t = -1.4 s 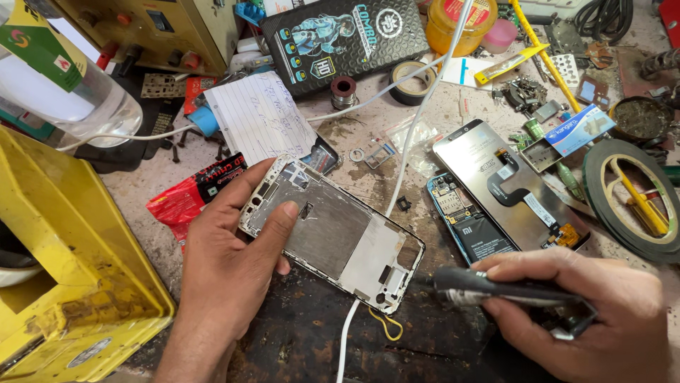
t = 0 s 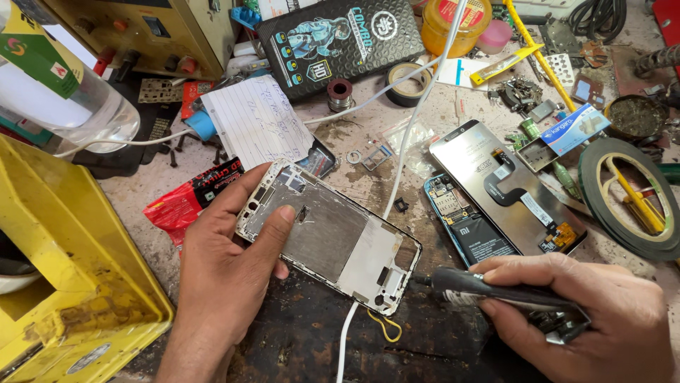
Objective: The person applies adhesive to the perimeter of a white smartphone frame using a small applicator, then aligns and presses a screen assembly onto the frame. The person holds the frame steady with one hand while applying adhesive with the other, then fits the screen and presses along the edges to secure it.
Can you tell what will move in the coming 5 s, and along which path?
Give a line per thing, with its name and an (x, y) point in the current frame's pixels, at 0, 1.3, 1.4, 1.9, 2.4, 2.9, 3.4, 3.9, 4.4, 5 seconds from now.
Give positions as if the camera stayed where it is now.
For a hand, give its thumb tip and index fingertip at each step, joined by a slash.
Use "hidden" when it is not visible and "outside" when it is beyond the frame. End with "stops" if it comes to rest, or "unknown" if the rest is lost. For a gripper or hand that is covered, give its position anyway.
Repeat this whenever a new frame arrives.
white smartphone frame: (328, 236) (328, 236) (328, 237) (328, 236) (327, 237) (330, 234) (333, 255) (373, 191) (374, 178) (390, 190)
black adhesive tube with nozzle: (510, 296) (513, 278) (514, 277) (514, 278) (515, 266) (536, 270) (572, 227) (584, 217) (541, 258) (511, 282)
left hand: (291, 210)/(276, 167) (290, 210)/(273, 161) (289, 210)/(272, 162) (290, 211)/(272, 162) (289, 210)/(274, 161) (289, 211)/(274, 171) (285, 251)/(268, 209) (330, 251)/(320, 221) (363, 239)/(335, 221) (375, 248)/(360, 216)
right hand: (493, 301)/(500, 269) (498, 282)/(503, 251) (498, 280)/(502, 248) (497, 282)/(502, 250) (500, 270)/(503, 239) (519, 269)/(526, 243) (554, 222)/(558, 204) (576, 217)/(569, 199) (521, 267)/(540, 233) (491, 289)/(492, 254)

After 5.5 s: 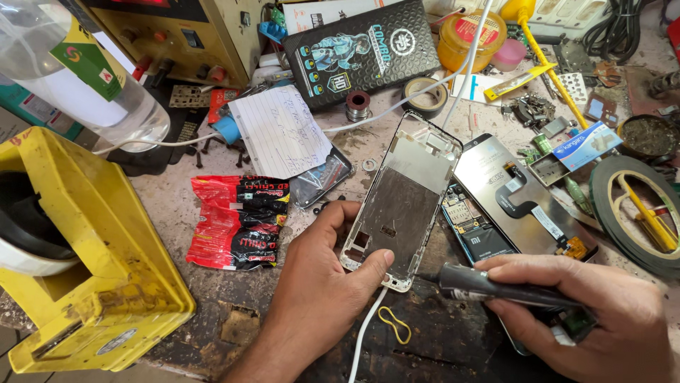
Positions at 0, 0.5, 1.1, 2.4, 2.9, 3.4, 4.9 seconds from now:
black adhesive tube with nozzle: (516, 295) (521, 284) (519, 284) (520, 280) (521, 276) (520, 283) (509, 302)
right hand: (498, 304)/(500, 265) (502, 297)/(503, 260) (502, 295)/(504, 259) (502, 288)/(503, 253) (507, 281)/(506, 248) (504, 291)/(502, 256) (495, 313)/(495, 275)

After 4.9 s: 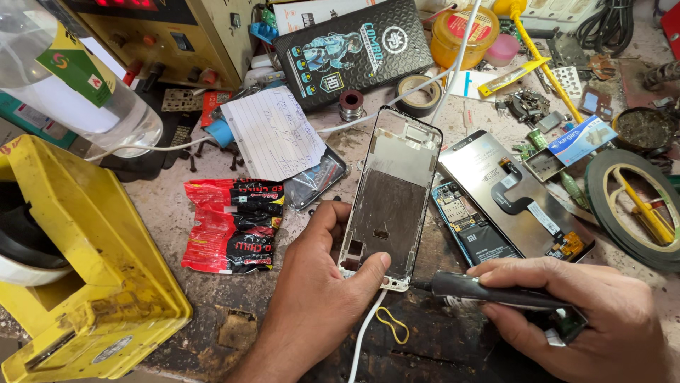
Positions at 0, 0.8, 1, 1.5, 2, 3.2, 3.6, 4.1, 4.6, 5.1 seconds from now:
white smartphone frame: (391, 198) (352, 201) (329, 203) (344, 204) (345, 203) (341, 204) stops
black adhesive tube with nozzle: (508, 298) (523, 294) (526, 302) (505, 347) (499, 338) (507, 320) (506, 318) (513, 311) (504, 324) (519, 301)
left hand: (381, 258)/(364, 216) (372, 257)/(366, 209) (366, 254)/(366, 211) (393, 256)/(381, 214) (397, 256)/(395, 223) (394, 251)/(380, 212) (393, 251)/(385, 217) (395, 255)/(385, 217) (396, 254)/(390, 223) (393, 254)/(386, 215)
right hand: (494, 309)/(493, 271) (507, 296)/(511, 265) (503, 306)/(510, 274) (496, 366)/(490, 320) (483, 343)/(483, 314) (490, 322)/(493, 291) (487, 324)/(489, 287) (494, 319)/(497, 285) (490, 331)/(489, 299) (501, 308)/(505, 268)

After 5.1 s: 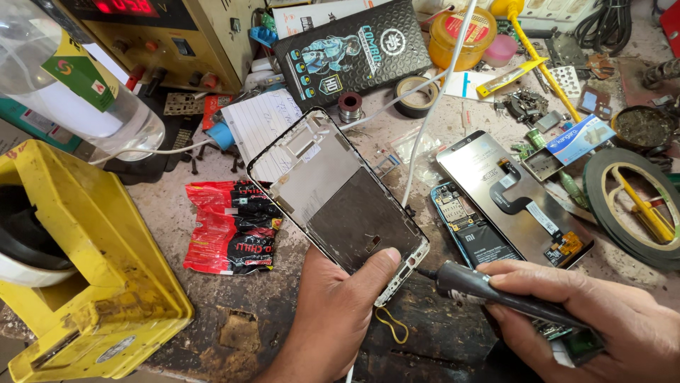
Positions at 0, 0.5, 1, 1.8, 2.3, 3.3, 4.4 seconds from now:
black adhesive tube with nozzle: (516, 301) (516, 306) (526, 287) (523, 297) (531, 280) (526, 300) (515, 329)
right hand: (500, 308)/(502, 268) (497, 310)/(501, 271) (506, 298)/(511, 257) (504, 308)/(508, 263) (511, 283)/(519, 248) (505, 306)/(511, 265) (493, 332)/(498, 295)

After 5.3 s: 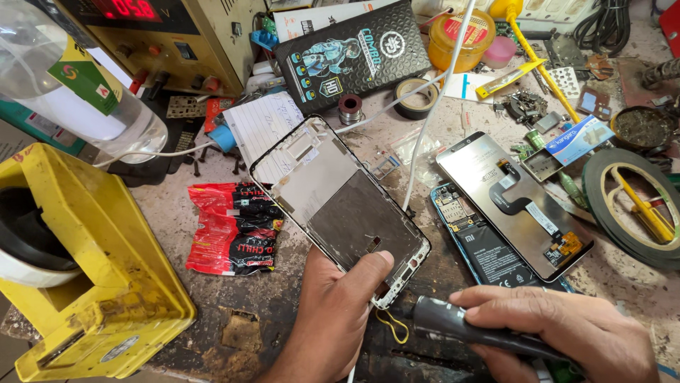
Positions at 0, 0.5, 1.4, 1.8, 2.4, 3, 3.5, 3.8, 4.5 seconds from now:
white smartphone frame: (340, 211) (343, 210) (342, 209) (343, 209) (343, 210) (343, 208) (345, 208) (345, 205) (439, 228)
black adhesive tube with nozzle: (497, 333) (496, 332) (502, 323) (505, 322) (504, 323) (496, 332) (506, 318) (522, 310) (576, 263)
left hand: (385, 258)/(381, 221) (386, 256)/(385, 225) (387, 257)/(382, 220) (387, 257)/(384, 223) (386, 259)/(383, 223) (387, 255)/(384, 222) (388, 257)/(386, 229) (383, 253)/(368, 212) (412, 273)/(399, 213)
right hand: (482, 340)/(481, 313) (479, 339)/(477, 310) (486, 335)/(482, 295) (495, 332)/(491, 294) (494, 334)/(490, 291) (478, 340)/(478, 308) (487, 331)/(483, 289) (504, 316)/(508, 283) (555, 268)/(573, 234)

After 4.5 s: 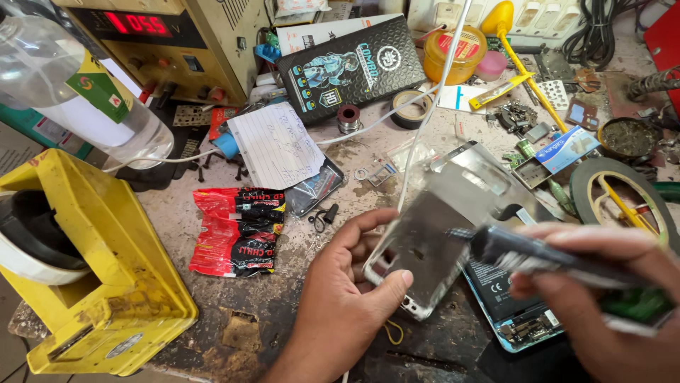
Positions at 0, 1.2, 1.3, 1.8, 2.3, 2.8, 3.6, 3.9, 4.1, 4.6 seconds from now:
white smartphone frame: (433, 234) (461, 244) (461, 244) (463, 245) (462, 245) (460, 246) stops
black adhesive tube with nozzle: (565, 268) (490, 294) (494, 292) (488, 301) (495, 297) (495, 289) (497, 284) (494, 287) (500, 283) (503, 278)
left hand: (407, 277)/(396, 219) (432, 301)/(393, 219) (432, 299)/(393, 218) (434, 305)/(395, 218) (431, 298)/(391, 213) (432, 295)/(393, 214) (426, 295)/(392, 213) stops
right hand: (545, 274)/(562, 240) (474, 310)/(479, 268) (474, 308)/(480, 267) (473, 311)/(476, 276) (475, 308)/(481, 269) (476, 301)/(484, 262) (478, 295)/(488, 257) (475, 297)/(484, 260) (479, 293)/(487, 255) (483, 287)/(492, 248)

